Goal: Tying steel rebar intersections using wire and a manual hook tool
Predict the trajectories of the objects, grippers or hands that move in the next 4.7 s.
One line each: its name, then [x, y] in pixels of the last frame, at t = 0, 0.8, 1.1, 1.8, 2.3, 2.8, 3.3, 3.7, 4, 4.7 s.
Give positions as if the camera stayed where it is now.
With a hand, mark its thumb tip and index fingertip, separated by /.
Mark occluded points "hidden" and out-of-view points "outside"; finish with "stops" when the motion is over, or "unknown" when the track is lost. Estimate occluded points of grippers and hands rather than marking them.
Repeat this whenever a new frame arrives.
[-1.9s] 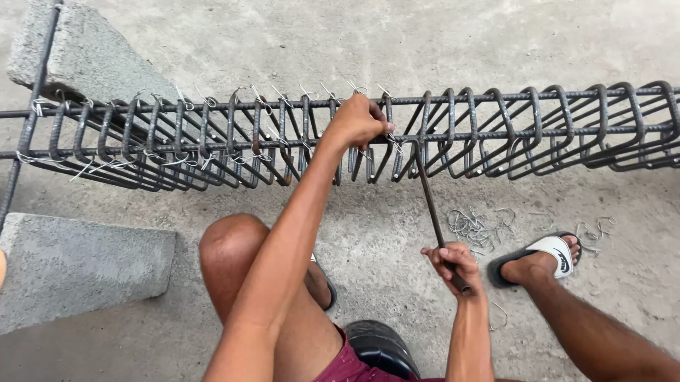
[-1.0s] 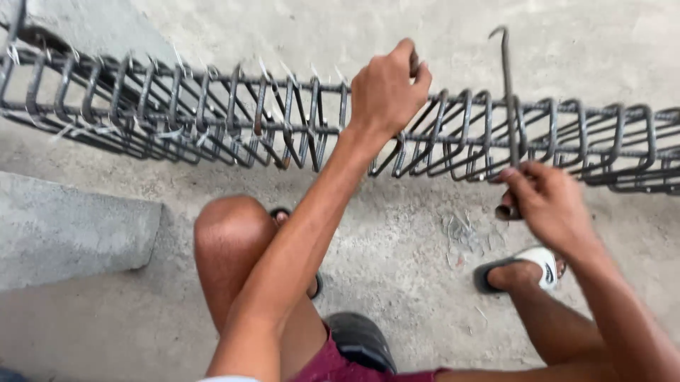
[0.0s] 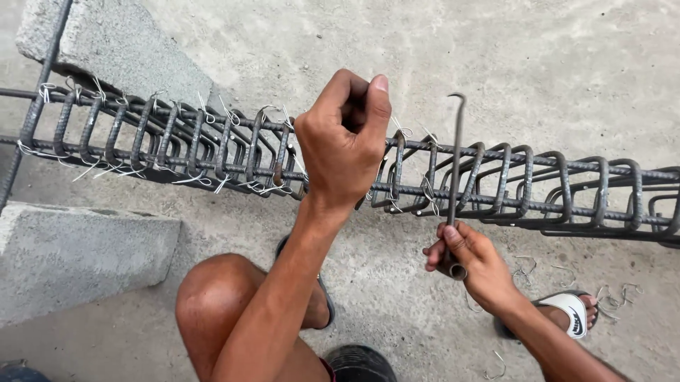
steel T-handle hook tool: [454, 189] [456, 191] [471, 187] [484, 189] [477, 190] [473, 193] [484, 191] [518, 184] [569, 193] [603, 206]
left hand: [384, 84]/[374, 115] [367, 101]/[361, 129] [365, 99]/[358, 129] [432, 236]/[412, 194] [433, 232]/[412, 208] [423, 204]/[419, 210] [423, 224]/[412, 228] [410, 264]/[404, 265] [432, 238]/[420, 230] [459, 308]/[461, 304]
right hand: [451, 231]/[436, 240] [466, 223]/[451, 237] [481, 217]/[463, 230] [497, 222]/[481, 235] [492, 226]/[477, 240] [486, 229]/[472, 243] [493, 227]/[479, 245] [524, 227]/[504, 240] [571, 236]/[550, 251] [600, 257]/[598, 283]

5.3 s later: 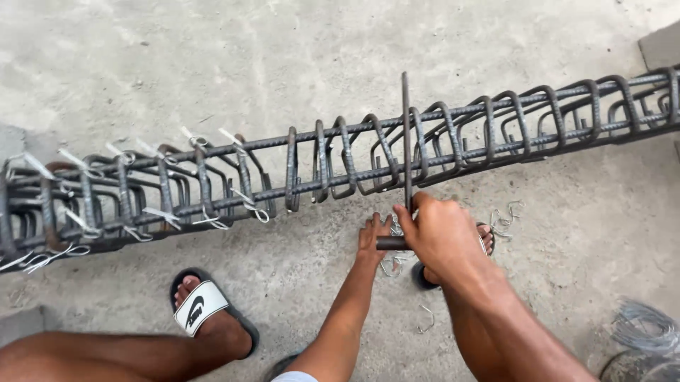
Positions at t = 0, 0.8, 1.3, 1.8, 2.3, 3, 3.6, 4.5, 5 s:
steel T-handle hook tool: [408, 164] [417, 132] [418, 134] [413, 131] [410, 136] [406, 126] [414, 134] [431, 153] [431, 153]
thin silver tie wire: hidden hidden hidden hidden hidden [384, 247] [384, 259] [405, 205] [410, 220]
left hand: [384, 236]/[389, 217] [385, 243]/[388, 242] [383, 245]/[387, 245] [381, 246]/[383, 248] [384, 250]/[383, 250] [380, 237]/[384, 243] [383, 258]/[385, 265] [388, 213]/[390, 230] [381, 227]/[400, 222]
right hand: [400, 213]/[410, 218] [402, 188]/[417, 196] [402, 187]/[414, 194] [401, 179]/[413, 185] [403, 179]/[419, 182] [402, 179]/[417, 168] [409, 179]/[425, 174] [414, 239]/[404, 230] [413, 271]/[403, 255]

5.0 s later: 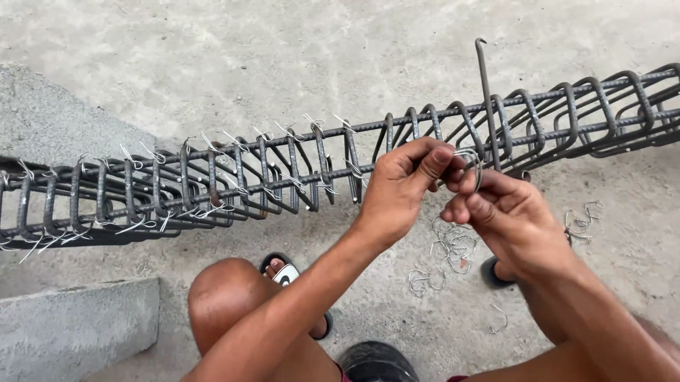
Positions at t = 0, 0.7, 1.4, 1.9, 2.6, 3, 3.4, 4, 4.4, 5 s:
thin silver tie wire: [471, 159] [456, 187] [450, 232] [449, 221] [445, 220] [452, 248] [455, 225] [448, 239] [456, 252] [447, 236]
left hand: [448, 158]/[462, 165] [428, 175]/[406, 210] [442, 230]/[389, 243] [439, 217]/[394, 240] [437, 223]/[407, 253] [440, 251]/[411, 281] [442, 208]/[440, 247] [449, 228]/[419, 269] [453, 243]/[425, 282] [440, 224]/[438, 252]
right hand: [474, 205]/[465, 192] [474, 218]/[458, 224] [458, 243]/[474, 270] [464, 224]/[470, 250] [457, 224]/[451, 241] [463, 252]/[462, 273] [489, 233]/[478, 251] [450, 237]/[459, 272] [460, 269]/[476, 291] [457, 251]/[469, 272]

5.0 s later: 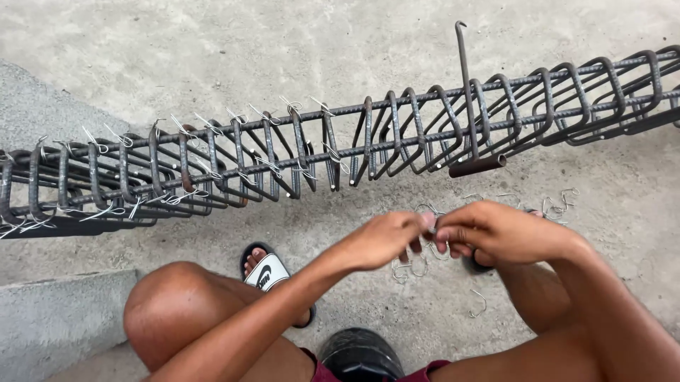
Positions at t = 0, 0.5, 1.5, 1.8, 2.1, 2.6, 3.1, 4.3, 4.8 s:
thin silver tie wire: [433, 226] [427, 195] [414, 219] [404, 222] [394, 229] [419, 217] [387, 230] [380, 279] [400, 239]
left hand: [426, 214]/[425, 242] [414, 186]/[412, 222] [386, 213]/[390, 239] [375, 213]/[383, 237] [362, 226]/[372, 250] [387, 210]/[391, 245] [368, 234]/[353, 255] [346, 284]/[334, 286] [390, 236]/[374, 226]
right hand: [444, 241]/[455, 261] [440, 206]/[434, 198] [451, 231]/[454, 226] [438, 235]/[439, 231] [428, 235]/[423, 229] [460, 227]/[458, 217] [426, 230]/[428, 224] [407, 283]/[421, 285] [408, 265]/[421, 263]

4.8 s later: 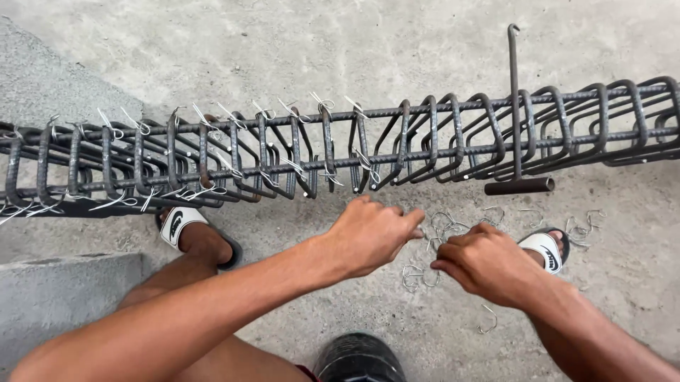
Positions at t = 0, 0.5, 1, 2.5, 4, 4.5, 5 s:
steel T-handle hook tool: [515, 115] [515, 115] [515, 115] [441, 144] [406, 160] [416, 146] [407, 152]
thin silver tie wire: [429, 240] [442, 165] [425, 188] [430, 161] [357, 70] [348, 68] [346, 67]
left hand: [422, 235]/[405, 224] [396, 209]/[391, 163] [412, 190]/[393, 201] [402, 184]/[406, 190] [338, 107]/[352, 129] [329, 107]/[340, 133] [326, 107]/[338, 132]
right hand: [435, 267]/[448, 266] [473, 190]/[471, 193] [448, 201]/[448, 208] [453, 189]/[452, 156] [409, 219]/[406, 197] [402, 207]/[398, 191] [397, 211]/[394, 195]

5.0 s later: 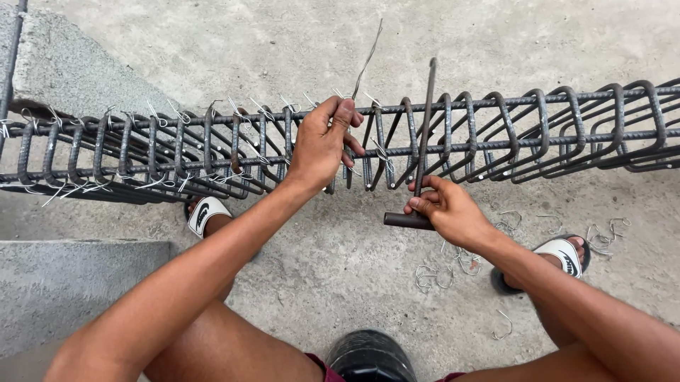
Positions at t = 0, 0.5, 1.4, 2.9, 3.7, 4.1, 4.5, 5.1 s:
steel T-handle hook tool: [424, 146] [445, 120] [518, 116] [520, 97] stops
thin silver tie wire: [367, 63] [368, 65] [423, 171] [420, 182] [414, 128] [412, 126] [412, 129] [408, 125]
left hand: [347, 99]/[357, 123] [347, 102]/[358, 126] [392, 183]/[376, 190] [398, 165]/[378, 185] [383, 104]/[380, 110] [381, 115]/[377, 121] [386, 117]/[377, 120] [389, 99]/[379, 95]
right hand: [413, 202]/[410, 188] [432, 177]/[430, 162] [530, 159]/[538, 128] [453, 195]/[448, 186] [436, 126]/[438, 129] [431, 119]/[435, 125] [427, 121]/[433, 127] [420, 125]/[425, 126]

